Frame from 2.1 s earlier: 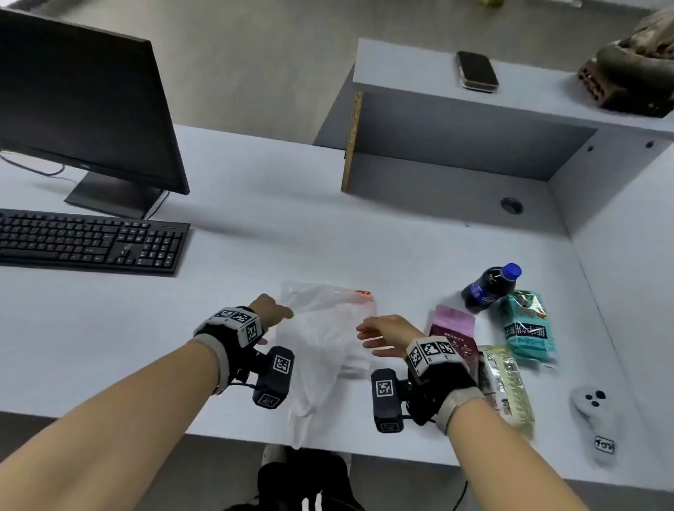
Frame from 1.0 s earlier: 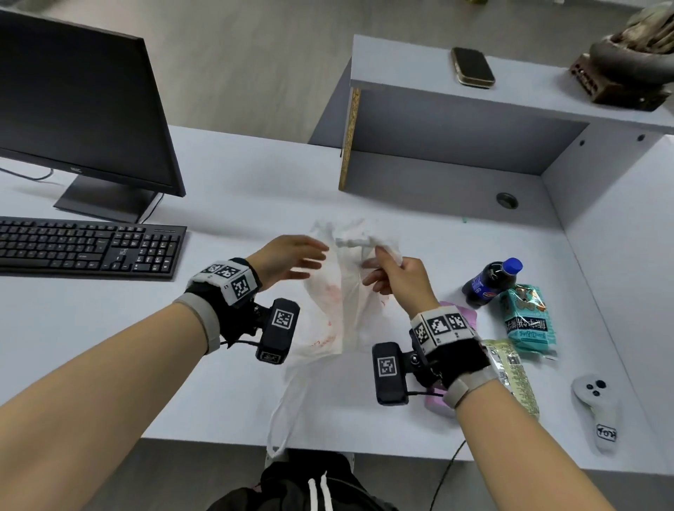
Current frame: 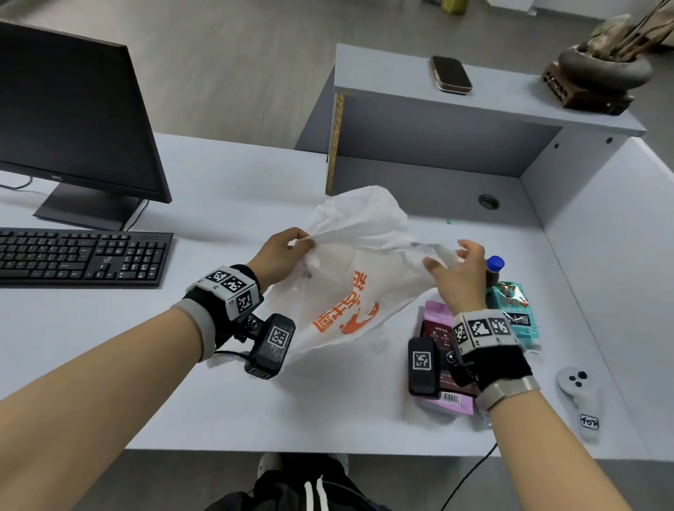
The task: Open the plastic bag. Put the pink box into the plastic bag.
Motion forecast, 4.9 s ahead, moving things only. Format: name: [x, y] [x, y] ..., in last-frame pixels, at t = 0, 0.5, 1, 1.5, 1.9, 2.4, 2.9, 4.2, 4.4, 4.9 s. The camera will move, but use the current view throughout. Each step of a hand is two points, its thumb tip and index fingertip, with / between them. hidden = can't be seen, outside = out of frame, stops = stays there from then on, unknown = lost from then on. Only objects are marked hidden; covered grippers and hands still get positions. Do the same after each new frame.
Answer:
white plastic bag: [356, 274] [336, 323] [349, 316] [345, 329] [320, 319] [324, 312] [330, 312] [343, 313] [352, 283] [335, 322]
pink and maroon box: [444, 356] [444, 356] [444, 356] [444, 356] [444, 356] [444, 356] [444, 356] [448, 330] [466, 288] [415, 265]
left hand: [313, 236]/[313, 249] [331, 244]/[331, 252] [287, 308]/[278, 309] [312, 305]/[297, 307] [258, 282]/[258, 283] [280, 299]/[265, 294] [274, 273]/[263, 285] [271, 279]/[261, 282] [271, 273]/[268, 279] [274, 269]/[277, 271]
right hand: [426, 259]/[452, 244] [390, 275]/[395, 282] [403, 264]/[417, 267] [410, 294]/[409, 314] [363, 303]/[390, 298] [379, 297]/[396, 303] [347, 345]/[347, 354] [436, 335]/[453, 323] [461, 298]/[479, 275] [423, 258]/[409, 269]

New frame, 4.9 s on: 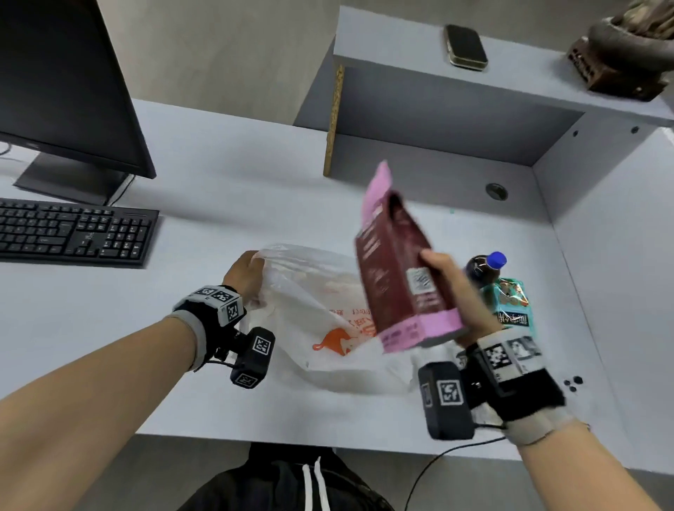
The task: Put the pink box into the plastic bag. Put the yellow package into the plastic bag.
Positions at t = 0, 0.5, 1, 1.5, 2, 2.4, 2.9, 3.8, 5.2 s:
white plastic bag: [321, 314] [333, 283] [311, 284] [314, 265] [310, 282] [346, 280] [335, 272] [364, 294] [325, 263]
pink and maroon box: [398, 269] [330, 332] [319, 292] [296, 280] [330, 284] [344, 284] [349, 281] stops
yellow package: [480, 360] [480, 360] [480, 360] [480, 360] [480, 360] [480, 360] [480, 360] [477, 365] [313, 255]
left hand: [259, 256]/[263, 257] [264, 245]/[270, 253] [259, 271]/[261, 253] [244, 253]/[251, 244] [259, 241]/[262, 244] [266, 284]/[269, 284] [281, 256]/[285, 256] [305, 285]/[315, 283] [261, 240]/[260, 236]
right hand: [414, 255]/[398, 266] [328, 299]/[326, 315] [319, 285]/[316, 274] [274, 265]/[320, 268] [315, 289]/[339, 266] [345, 265]/[362, 270] [337, 282]/[367, 262] [458, 378]/[495, 381] [301, 276]/[327, 261]

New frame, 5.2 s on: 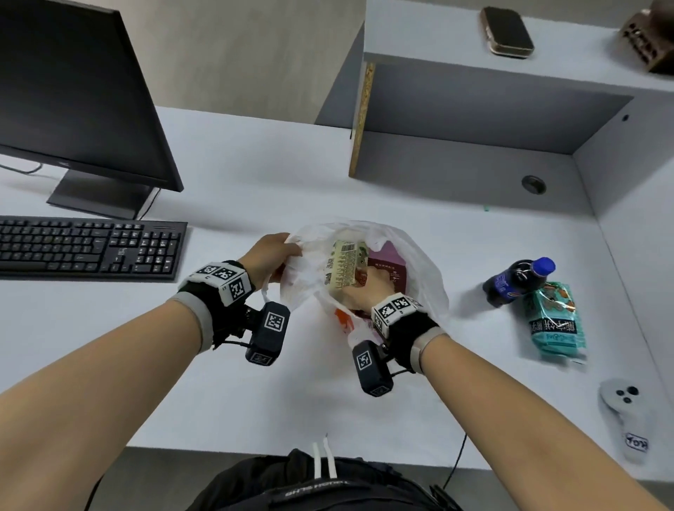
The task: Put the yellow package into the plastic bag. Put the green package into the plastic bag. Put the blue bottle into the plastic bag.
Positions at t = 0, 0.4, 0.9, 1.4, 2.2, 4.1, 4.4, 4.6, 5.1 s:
white plastic bag: [363, 279] [387, 297] [401, 298] [407, 296] [379, 293] [365, 293] [359, 290] [350, 284] [356, 290]
yellow package: [347, 266] [348, 288] stops
green package: [555, 321] [555, 321] [558, 313] [576, 312] [378, 285] [378, 274] stops
blue-capped Pepsi bottle: [517, 281] [517, 281] [517, 281] [517, 281] [517, 281] [318, 291] [305, 288] [297, 281] [316, 279]
left hand: [297, 257]/[297, 253] [332, 260]/[330, 265] [351, 293]/[353, 291] [337, 287]/[340, 294] [311, 243]/[314, 260] [297, 259]/[305, 261] [296, 254]/[299, 261] [264, 246]/[279, 248] [280, 232]/[290, 230]
right hand: [336, 289]/[360, 271] [487, 265]/[472, 268] [542, 330]/[580, 326] [575, 310]/[597, 329] [366, 280]/[379, 279] [310, 257]/[313, 255] [303, 267]/[315, 258] [303, 293]/[312, 269] [370, 277]/[388, 284]

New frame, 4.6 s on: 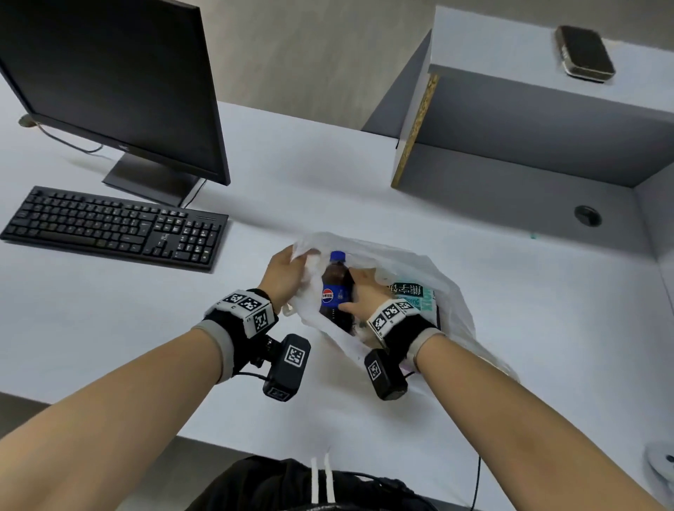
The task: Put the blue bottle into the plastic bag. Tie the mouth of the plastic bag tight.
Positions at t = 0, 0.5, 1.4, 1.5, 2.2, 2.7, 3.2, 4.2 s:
white plastic bag: [388, 300] [393, 306] [418, 319] [420, 321] [410, 306] [408, 305] [417, 314] [443, 326]
pink and maroon box: [435, 341] [435, 341] [435, 341] [435, 341] [423, 298] [468, 339] stops
green package: [414, 298] [418, 289] [463, 325] [470, 332] [470, 332] [470, 332] [470, 332] hidden
blue-capped Pepsi bottle: [336, 291] [358, 292] [358, 292] [358, 292] [358, 292] [358, 292] [358, 292] hidden
left hand: [305, 251]/[319, 254] [322, 238]/[332, 237] [354, 267]/[334, 282] [362, 273]/[342, 292] [342, 280]/[331, 291] [359, 252]/[350, 262] [361, 236]/[360, 247] [495, 293]/[493, 276]
right hand: [335, 302]/[346, 278] [406, 294]/[424, 304] [439, 336]/[449, 332] [412, 373]/[419, 322] [385, 328]/[398, 314] [425, 316]/[423, 315] [523, 366]/[527, 378] [457, 258]/[469, 260]

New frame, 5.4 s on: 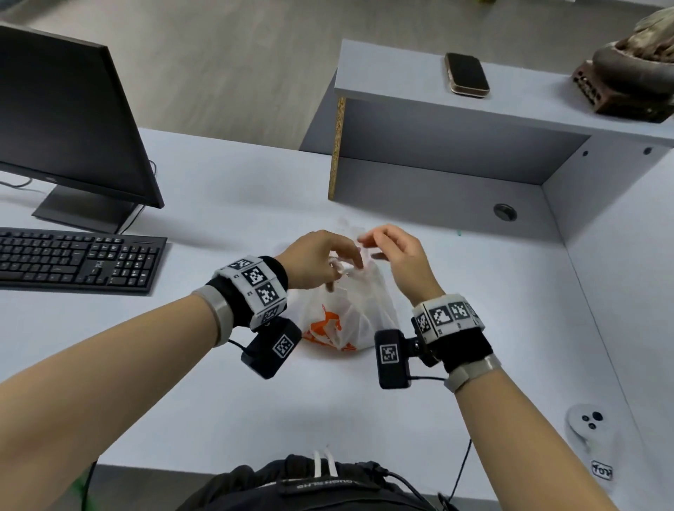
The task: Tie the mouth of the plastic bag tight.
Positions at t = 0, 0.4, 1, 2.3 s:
left hand: [339, 266]/[361, 267] [332, 258]/[348, 262] [307, 255]/[312, 264] [279, 272]/[281, 270]
right hand: [377, 232]/[362, 243] [347, 243]/[343, 265] [416, 264]/[415, 268] [386, 287]/[403, 287]

